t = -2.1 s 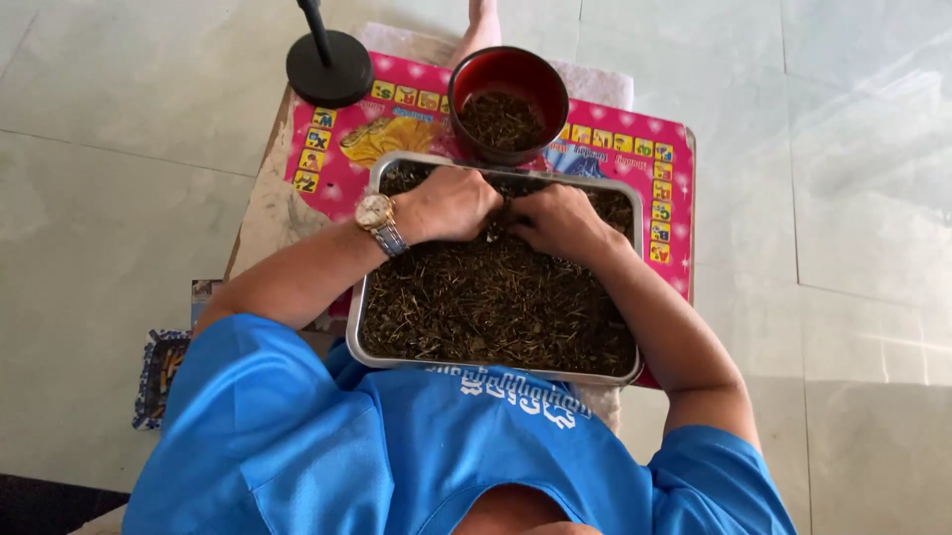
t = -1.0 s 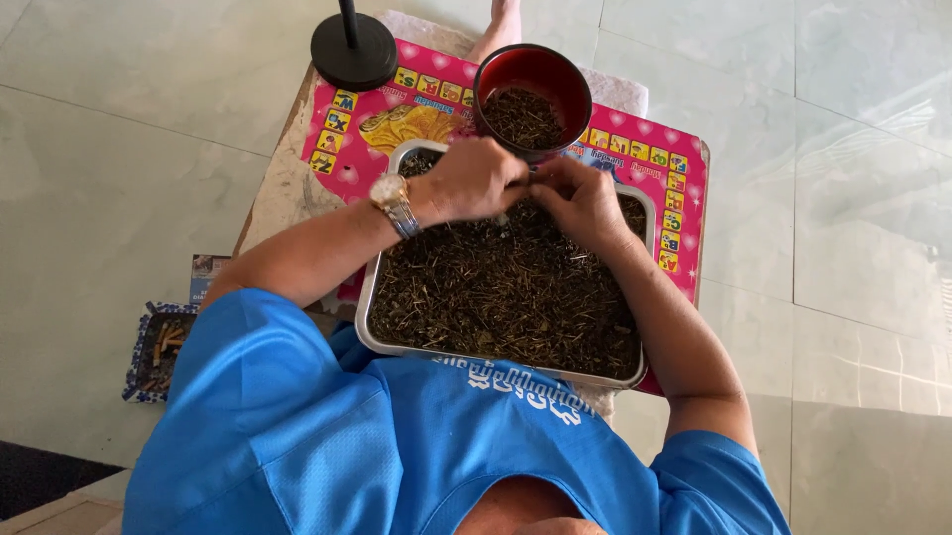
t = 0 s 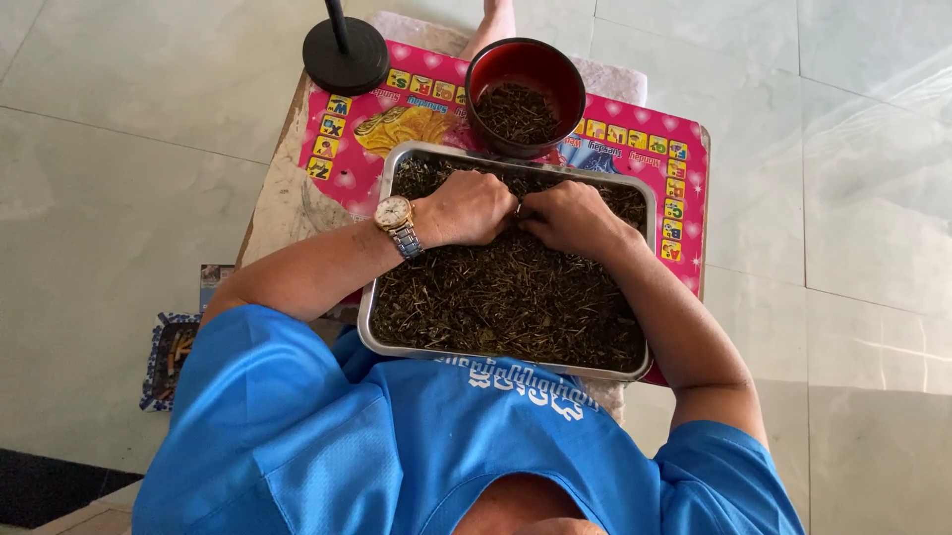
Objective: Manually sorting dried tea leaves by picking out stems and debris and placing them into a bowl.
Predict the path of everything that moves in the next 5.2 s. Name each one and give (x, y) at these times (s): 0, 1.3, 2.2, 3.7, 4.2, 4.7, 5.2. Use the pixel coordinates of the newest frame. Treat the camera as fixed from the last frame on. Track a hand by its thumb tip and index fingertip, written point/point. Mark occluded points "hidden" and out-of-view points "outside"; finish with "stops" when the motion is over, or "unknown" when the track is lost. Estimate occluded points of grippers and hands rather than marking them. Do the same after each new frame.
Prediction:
small dried tea stem: hidden hidden hidden hidden (528, 218) (529, 208) (521, 160)
left hand: (496, 217)/(484, 218) (515, 154)/(511, 162) (501, 244)/(502, 184) (505, 204)/(507, 188) (518, 223)/(520, 222) (518, 213)/(516, 212) (527, 145)/(516, 156)
right hand: (530, 228)/(529, 218) (529, 190)/(532, 185) (515, 231)/(524, 222) (535, 204)/(523, 191) (536, 230)/(532, 223) (535, 216)/(538, 210) (544, 203)/(542, 194)

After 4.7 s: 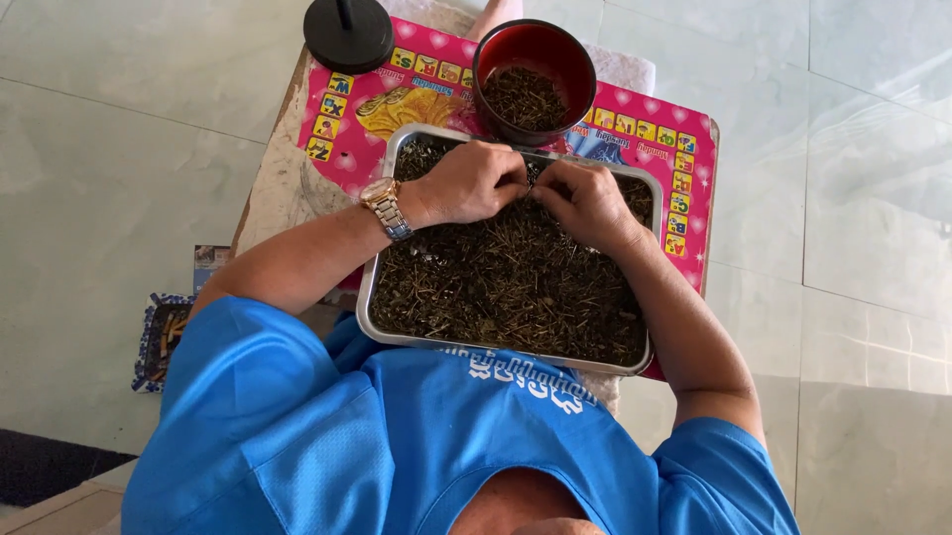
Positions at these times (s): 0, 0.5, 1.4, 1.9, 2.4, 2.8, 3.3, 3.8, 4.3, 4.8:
small dried tea stem: (531, 186) (525, 134) hidden hidden hidden hidden hidden hidden hidden hidden
left hand: (520, 190)/(518, 189) (532, 118)/(520, 129) (542, 182)/(534, 165) (545, 152)/(529, 164) (521, 149)/(511, 154) (508, 205)/(498, 200) (515, 129)/(495, 151) (487, 182)/(495, 173) (502, 186)/(495, 191) (519, 185)/(506, 189)
right hand: (537, 194)/(541, 188) (546, 180)/(545, 172) (560, 174)/(561, 133) (568, 165)/(574, 114) (533, 194)/(536, 178) (533, 210)/(531, 201) (530, 211)/(526, 207) (536, 202)/(539, 200) (541, 179)/(545, 179) (545, 179)/(551, 185)

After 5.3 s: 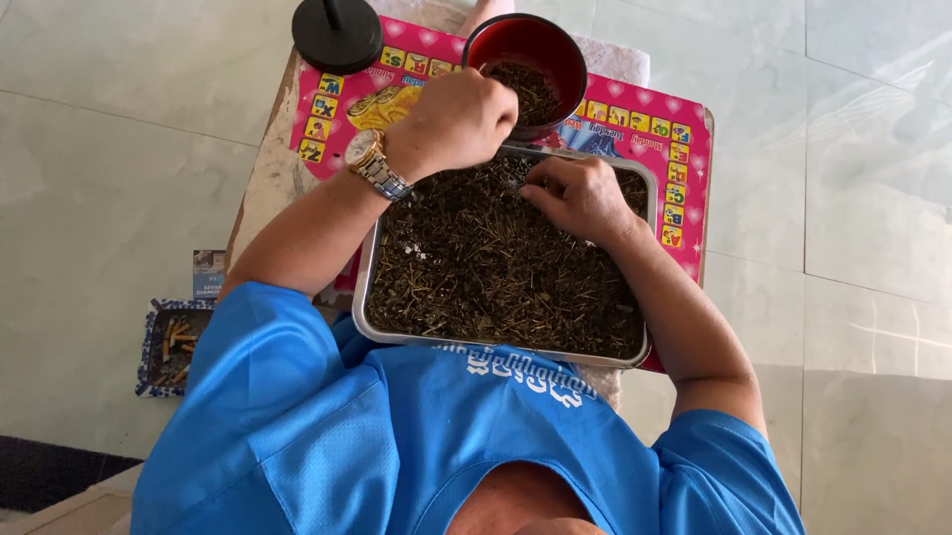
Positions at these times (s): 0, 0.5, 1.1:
left hand: (501, 109)/(493, 133) (490, 201)/(484, 200) (515, 170)/(511, 180)

